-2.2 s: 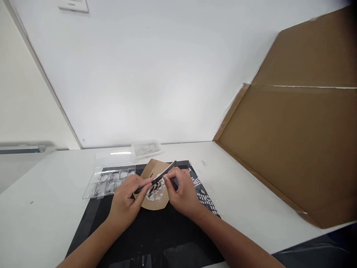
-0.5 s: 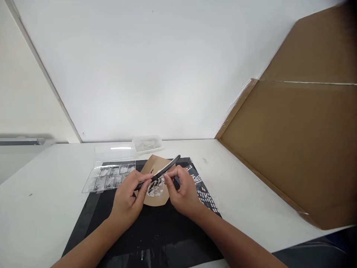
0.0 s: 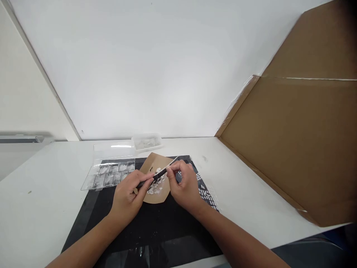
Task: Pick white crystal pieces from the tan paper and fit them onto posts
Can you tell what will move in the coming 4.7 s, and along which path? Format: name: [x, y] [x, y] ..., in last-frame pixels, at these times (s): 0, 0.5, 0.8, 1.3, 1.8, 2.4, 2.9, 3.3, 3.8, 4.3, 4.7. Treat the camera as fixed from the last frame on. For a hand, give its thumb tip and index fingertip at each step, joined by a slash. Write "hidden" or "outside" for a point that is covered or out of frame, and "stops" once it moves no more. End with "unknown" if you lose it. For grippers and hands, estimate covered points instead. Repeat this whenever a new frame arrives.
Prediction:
black curved nail file: [160, 173] [160, 172] [159, 172] [158, 171] [159, 172] [157, 173] [155, 170] [153, 176] [147, 175] stops
left hand: [150, 180]/[155, 175] [150, 181]/[154, 175] [150, 180]/[154, 174] [149, 180]/[154, 174] [149, 180]/[153, 174] [148, 179]/[151, 175] [144, 175]/[146, 171] [142, 172]/[143, 170] [125, 165]/[130, 152] [131, 168]/[115, 145] [112, 160]/[95, 153]
right hand: [165, 172]/[167, 176] [161, 179]/[164, 183] [160, 178]/[163, 182] [162, 176]/[165, 180] [166, 171]/[169, 175] [168, 169]/[169, 174] [167, 170]/[169, 174] [172, 165]/[173, 168] [172, 164]/[174, 168] [169, 167]/[172, 171] [170, 166]/[173, 170]

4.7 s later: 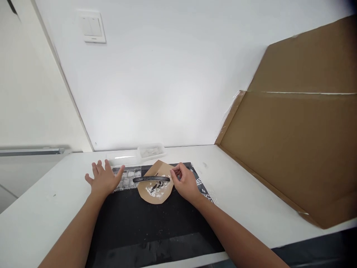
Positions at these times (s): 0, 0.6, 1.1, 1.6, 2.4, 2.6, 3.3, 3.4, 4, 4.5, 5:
left hand: [122, 166]/[108, 161] [117, 168]/[108, 166] [105, 173]/[108, 166] [125, 179]/[123, 171] [132, 188]/[133, 172] [131, 184]/[129, 172] [129, 185]/[128, 172] [129, 185]/[128, 171] [133, 182]/[126, 165] [130, 187]/[126, 168] [136, 174]/[137, 175]

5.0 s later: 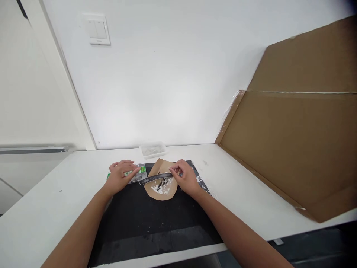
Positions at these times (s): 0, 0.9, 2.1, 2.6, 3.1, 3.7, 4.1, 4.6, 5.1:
black curved nail file: [156, 177] [156, 177] [154, 175] [156, 167] [160, 170] stops
left hand: [139, 170]/[140, 172] [149, 179]/[150, 176] [150, 175]/[146, 178] [150, 173]/[148, 174] [155, 177]/[159, 173] stops
right hand: [171, 168]/[172, 171] [172, 167]/[173, 163] [172, 169]/[174, 170] [173, 167]/[175, 170] [171, 170]/[173, 173] [169, 171]/[170, 174] stops

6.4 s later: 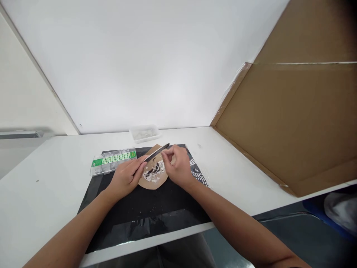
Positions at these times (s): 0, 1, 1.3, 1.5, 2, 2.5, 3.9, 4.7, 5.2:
right hand: [161, 154]/[163, 159] [159, 157]/[161, 161] [164, 152]/[166, 156] [158, 158]/[160, 161] [162, 153]/[164, 157] [162, 154]/[165, 158] [160, 158]/[161, 162] [161, 155]/[163, 159] [167, 150]/[170, 154]

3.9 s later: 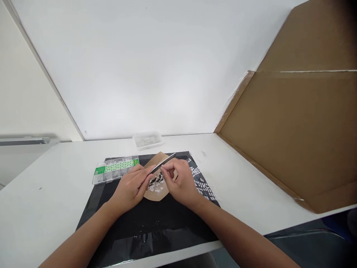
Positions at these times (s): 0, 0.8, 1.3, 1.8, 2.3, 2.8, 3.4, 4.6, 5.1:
right hand: [164, 168]/[165, 172] [165, 165]/[167, 168] [172, 159]/[174, 163] [169, 161]/[172, 165] [170, 160]/[172, 164] [172, 159]/[173, 162] [168, 163]/[170, 167] [159, 173]/[161, 177] [161, 171]/[163, 175]

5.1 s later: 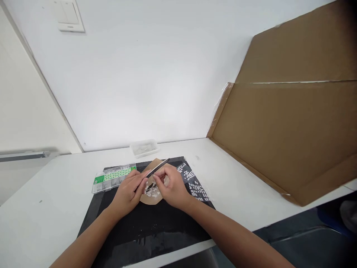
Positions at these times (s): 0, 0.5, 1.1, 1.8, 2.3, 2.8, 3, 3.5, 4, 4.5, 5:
left hand: [147, 182]/[153, 170] [146, 181]/[153, 173] [145, 177]/[152, 176] [143, 176]/[151, 170] [144, 177]/[152, 173] [146, 179]/[154, 174] [146, 180]/[154, 173] stops
right hand: [157, 176]/[159, 179] [161, 171]/[162, 174] [158, 175]/[159, 178] [172, 160]/[173, 161] [162, 169]/[164, 172] [165, 166]/[166, 169] [158, 173]/[159, 177] [163, 168]/[165, 172] [169, 162]/[171, 164] [161, 172]/[162, 175] [167, 164]/[169, 167]

